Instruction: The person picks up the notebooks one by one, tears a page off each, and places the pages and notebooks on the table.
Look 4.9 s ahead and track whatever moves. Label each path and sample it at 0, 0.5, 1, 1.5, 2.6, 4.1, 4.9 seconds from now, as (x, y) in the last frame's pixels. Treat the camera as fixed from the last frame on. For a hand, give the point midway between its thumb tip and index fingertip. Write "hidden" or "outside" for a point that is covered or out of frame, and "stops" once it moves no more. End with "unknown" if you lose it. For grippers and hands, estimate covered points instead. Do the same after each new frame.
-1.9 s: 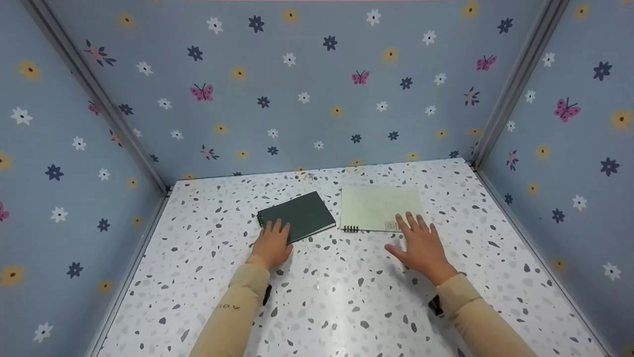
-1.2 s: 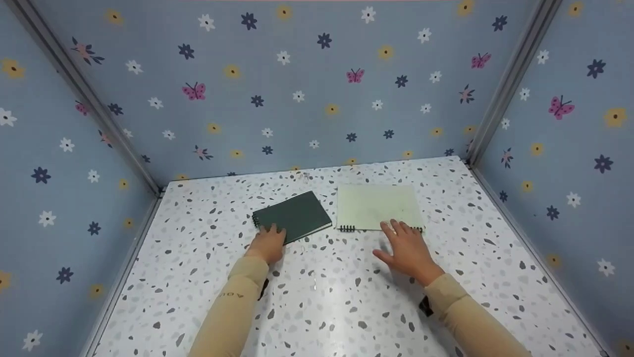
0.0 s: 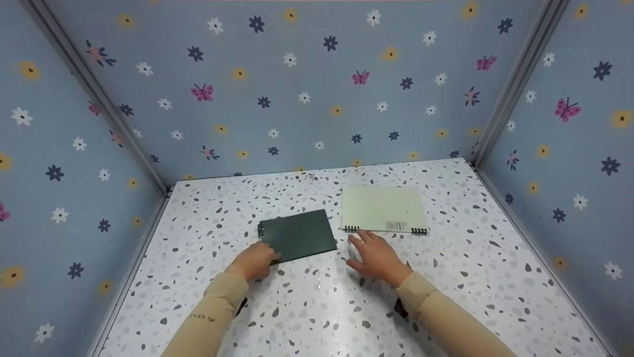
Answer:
dark green spiral notebook: (298, 236) (296, 236) (300, 238) (315, 249) (310, 253) (309, 246) (307, 246)
left hand: (267, 258) (262, 235) (264, 237) (278, 244) (279, 248) (302, 253) (309, 248)
right hand: (341, 243) (315, 239) (320, 248) (336, 261) (327, 250) (326, 225) (330, 221)

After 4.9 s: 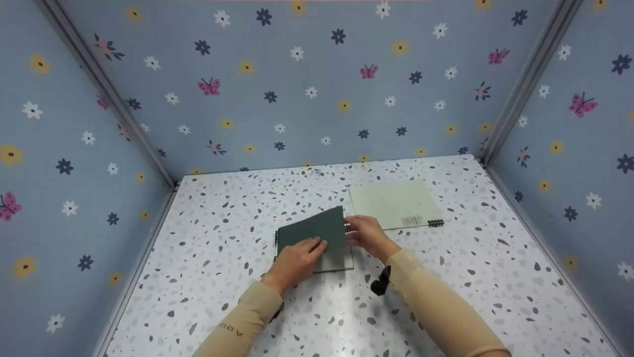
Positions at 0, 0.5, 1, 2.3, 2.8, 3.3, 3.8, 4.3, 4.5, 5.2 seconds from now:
dark green spiral notebook: (313, 242) (309, 241) (283, 246) (279, 252) stops
left hand: (315, 243) (300, 229) (230, 217) (223, 246) (254, 238) stops
right hand: (336, 217) (329, 246) (330, 248) (328, 249) (320, 235) (321, 236) (321, 236) (321, 237) (320, 239) (314, 222)

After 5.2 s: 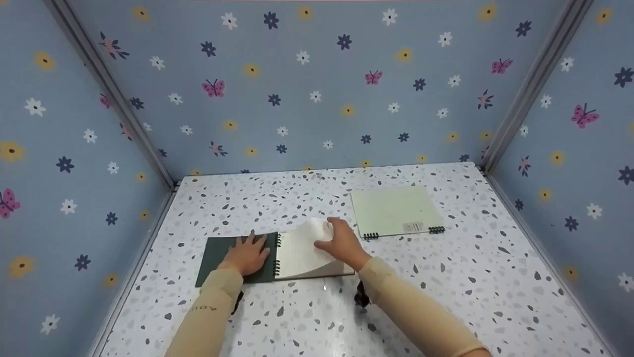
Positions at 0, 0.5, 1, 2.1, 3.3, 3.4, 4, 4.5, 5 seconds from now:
white lined notebook page: (308, 248) (314, 253) (314, 251) (314, 253) (312, 259) (312, 259) (315, 260) (319, 267) (321, 288)
right hand: (315, 226) (332, 231) (332, 243) (331, 247) (331, 255) (331, 257) (332, 263) (341, 268) (343, 286)

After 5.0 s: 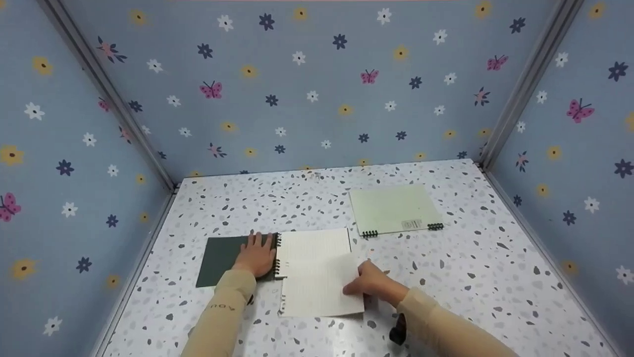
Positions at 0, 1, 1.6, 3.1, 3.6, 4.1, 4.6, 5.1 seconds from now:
dark green spiral notebook: (276, 256) (277, 252) (278, 252) (278, 249) (281, 247) (295, 246) (310, 241) (315, 245)
white lined notebook page: (321, 287) (320, 299) stops
left hand: (265, 237) (261, 232) (219, 246) (200, 233) (230, 222) (265, 241) (286, 249) (296, 259)
right hand: (342, 284) (344, 289) (332, 247) (329, 254) (329, 253) (328, 250) (331, 207) (338, 231)

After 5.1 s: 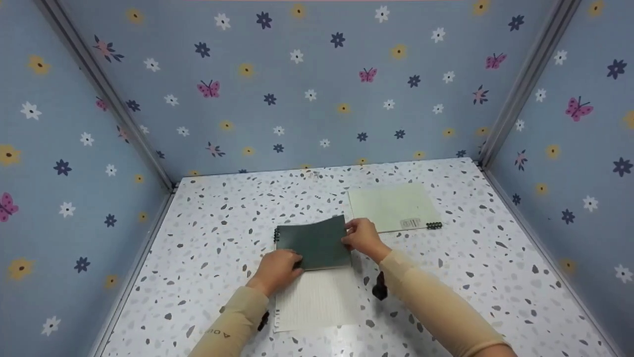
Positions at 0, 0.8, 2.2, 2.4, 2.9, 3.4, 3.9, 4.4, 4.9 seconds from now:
dark green spiral notebook: (313, 244) (313, 244) (257, 232) stops
pale green spiral notebook: (394, 208) (394, 208) (394, 208) (394, 208) (394, 208) (392, 208) (392, 214) (387, 222) (383, 226)
left hand: (295, 258) (291, 262) (237, 248) (239, 248) (279, 234) (319, 235) (347, 230) (361, 239) (381, 257)
right hand: (336, 230) (333, 252) (333, 231) (353, 220) (404, 211) (422, 224) (410, 243) (384, 258) (408, 221)

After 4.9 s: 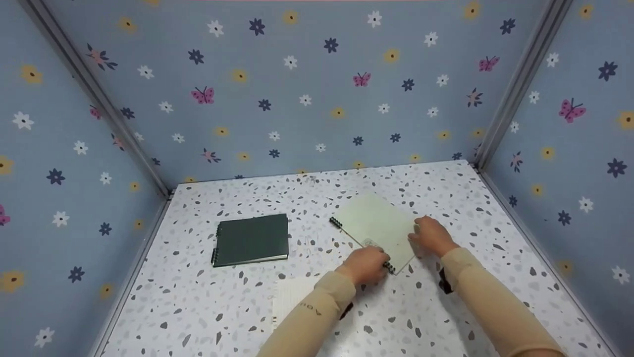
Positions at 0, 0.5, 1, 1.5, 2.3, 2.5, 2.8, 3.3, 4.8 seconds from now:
pale green spiral notebook: (379, 230) (381, 230) (388, 234) (389, 236) (397, 232) (395, 230) (389, 228) (386, 229) (360, 236)
left hand: (378, 261) (375, 265) (353, 265) (356, 267) (368, 267) (374, 259) (384, 246) (375, 235) (294, 248)
right hand: (405, 225) (406, 232) (412, 249) (414, 251) (420, 223) (411, 215) (395, 210) (404, 214) (400, 237)

